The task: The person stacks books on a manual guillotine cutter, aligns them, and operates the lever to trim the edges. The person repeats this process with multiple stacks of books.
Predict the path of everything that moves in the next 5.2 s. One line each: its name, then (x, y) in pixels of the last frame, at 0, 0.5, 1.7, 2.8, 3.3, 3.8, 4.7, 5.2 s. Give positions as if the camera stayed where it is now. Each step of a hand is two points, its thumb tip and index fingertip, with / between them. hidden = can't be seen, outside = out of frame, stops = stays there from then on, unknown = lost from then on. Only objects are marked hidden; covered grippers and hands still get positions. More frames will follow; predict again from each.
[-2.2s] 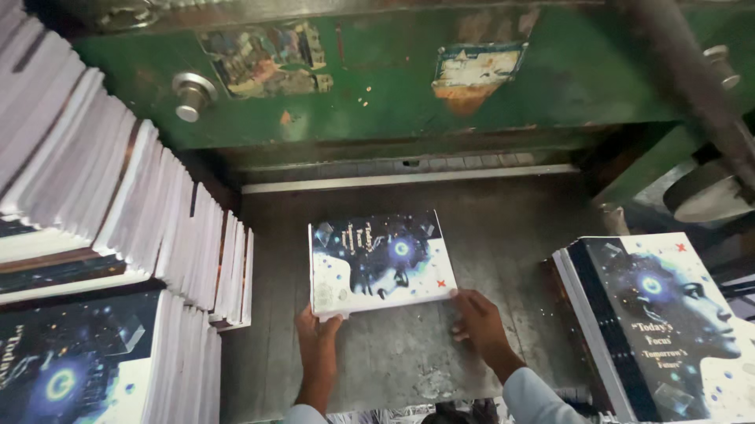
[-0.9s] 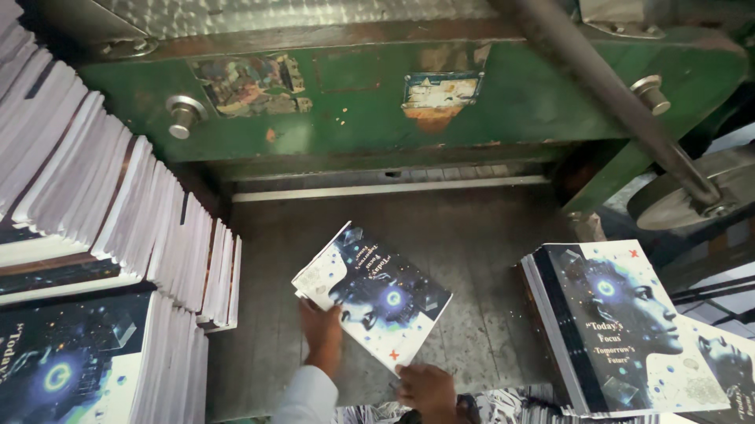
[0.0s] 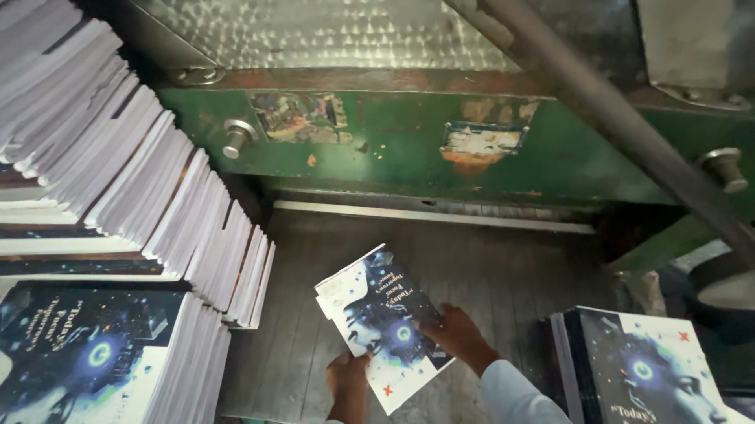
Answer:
stack of blue and white notebooks: (386, 326) (387, 326) (572, 348) outside outside outside outside (641, 410)
left hand: (369, 354)/(365, 355) (358, 359)/(355, 362) (494, 361)/(499, 351) outside/(706, 423) outside/(686, 411) outside/(684, 417) outside (583, 355)/(553, 340)
right hand: (416, 327)/(437, 311) (416, 323)/(427, 336) (586, 360)/(576, 341) outside outside outside outside (666, 344)/(695, 311)

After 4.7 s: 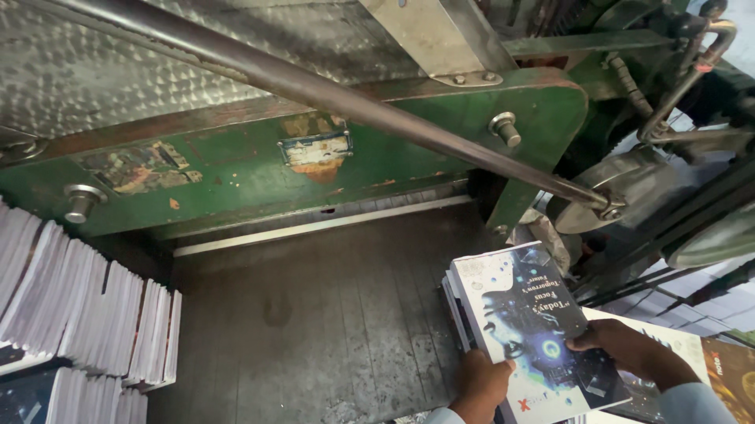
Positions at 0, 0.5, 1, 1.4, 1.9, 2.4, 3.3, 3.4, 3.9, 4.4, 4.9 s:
stack of blue and white notebooks: (536, 331) (525, 306) stops
stack of blue and white notebooks: (26, 399) (26, 399) (26, 399) (26, 399) outside outside outside outside outside (275, 335) (318, 327)
left hand: (512, 362)/(493, 362) (404, 319)/(391, 313) (80, 407)/(77, 392) outside outside outside outside outside outside (210, 385)/(203, 345) (280, 354)/(284, 323)
right hand: (575, 344)/(574, 344) (462, 287)/(484, 253) (147, 401)/(166, 370) outside outside outside outside outside outside (302, 357)/(320, 323) (354, 329)/(356, 290)

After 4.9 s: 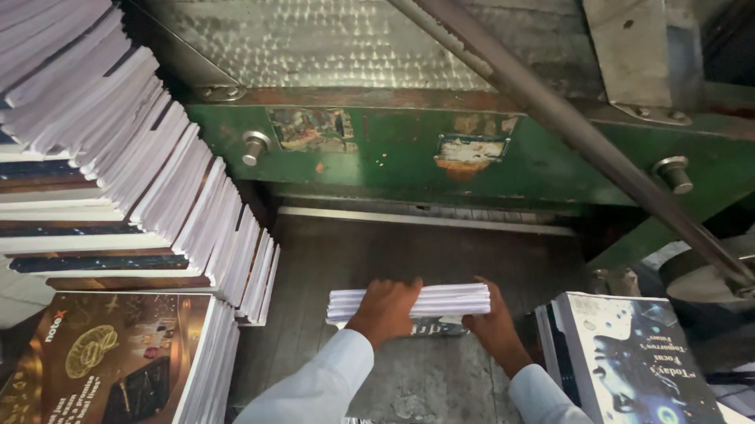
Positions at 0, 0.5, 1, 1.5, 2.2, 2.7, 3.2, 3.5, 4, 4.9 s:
stack of blue and white notebooks: (409, 306) (415, 309) (411, 308) (409, 307) (403, 305) (405, 300) (410, 294) (412, 294) (413, 292) (416, 239)
left hand: (407, 317)/(415, 291) (354, 322)/(351, 286) (350, 328)/(337, 283) (344, 316)/(345, 292) (342, 318)/(343, 290) (341, 275)/(316, 253) (369, 285)/(375, 290) (378, 275)/(377, 284) (362, 274)/(363, 280) (373, 259)/(377, 264)
right hand: (466, 316)/(475, 282) (468, 320)/(467, 299) (467, 319)/(467, 295) (465, 318)/(473, 279) (404, 311)/(390, 282) (405, 298)/(395, 269) (434, 297)/(436, 287) (435, 305)/(432, 302) (427, 298)/(432, 292) (420, 254)/(418, 252)

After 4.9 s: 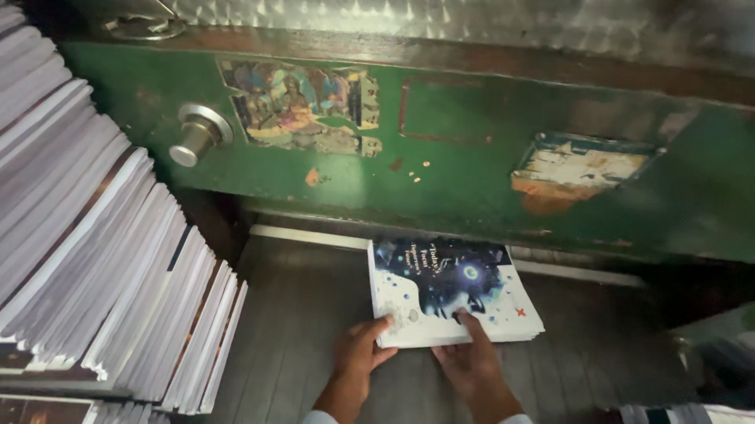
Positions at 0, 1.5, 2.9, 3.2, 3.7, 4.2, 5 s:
stack of blue and white notebooks: (451, 289) (468, 243) (468, 238) (470, 240) (535, 252) (535, 252) hidden
left hand: (385, 320)/(389, 324) (421, 250)/(421, 255) (437, 228)/(440, 217) (438, 246)/(437, 237) (478, 269)/(447, 246) (581, 259)/(562, 227) unknown
right hand: (459, 315)/(454, 310) (469, 250)/(468, 247) (482, 235)/(476, 235) (484, 239)/(479, 247) (541, 255)/(528, 258) (651, 252)/(613, 266) unknown

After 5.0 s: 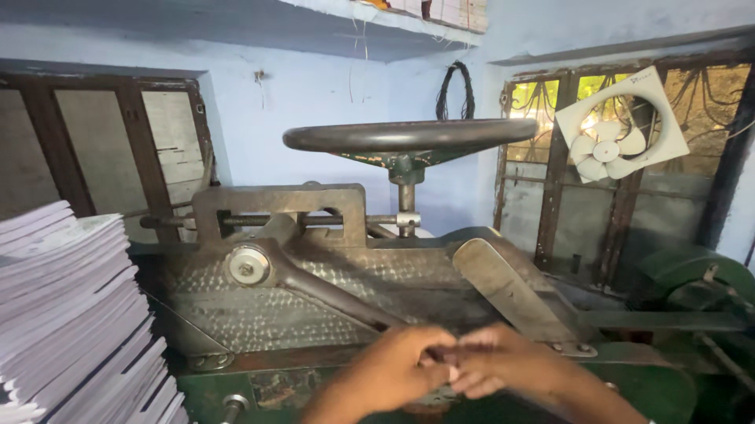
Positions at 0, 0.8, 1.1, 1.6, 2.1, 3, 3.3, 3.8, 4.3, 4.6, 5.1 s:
left hand: (452, 374)/(454, 350) (478, 148)/(488, 106) (485, 144)/(488, 119) (489, 137)/(490, 116) (492, 141)/(488, 119) (339, 158)/(335, 138) (365, 160)/(365, 129) (371, 176)/(367, 116) (429, 179)/(429, 121) (399, 182)/(399, 124) (375, 180)/(371, 115)
right hand: (454, 353)/(444, 363) (555, 110)/(552, 109) (541, 98)/(518, 119) (528, 112)/(514, 122) (518, 102)/(503, 118) (321, 137)/(315, 114) (369, 153)/(364, 133) (437, 146)/(429, 129) (551, 113)/(537, 121) (450, 142)/(460, 127) (441, 144)/(446, 116)

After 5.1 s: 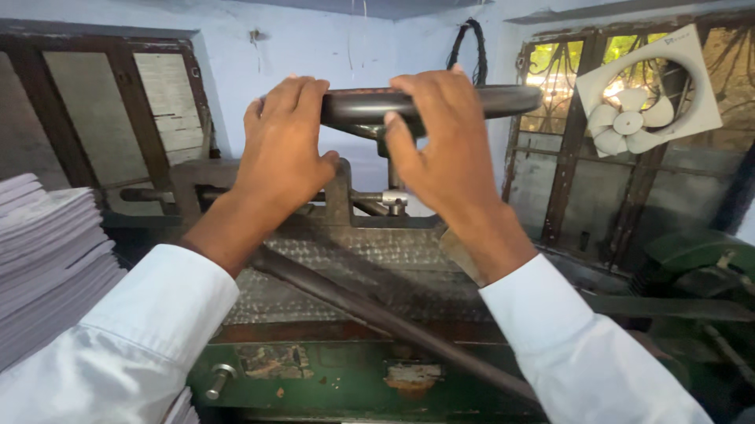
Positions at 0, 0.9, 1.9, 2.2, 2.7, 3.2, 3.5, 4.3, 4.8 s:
metal clamp handwheel: (396, 104) (400, 109) (406, 106) (406, 105) (401, 101) (396, 101) (387, 95) (384, 90) (397, 93)
left hand: (331, 158)/(322, 83) (359, 160)/(353, 88) (384, 121)/(375, 107) (383, 120)/(376, 111) (348, 115)/(347, 105) (305, 124)/(306, 116) (297, 116)/(296, 112) (354, 124)/(349, 90) (400, 112)/(375, 88)
right hand: (393, 119)/(397, 86) (499, 82)/(504, 94) (537, 84)/(524, 93) (536, 87)/(529, 89) (535, 67)/(522, 85) (510, 58)/(510, 91) (476, 50)/(475, 84) (503, 69)/(504, 86) (531, 78)/(521, 81)

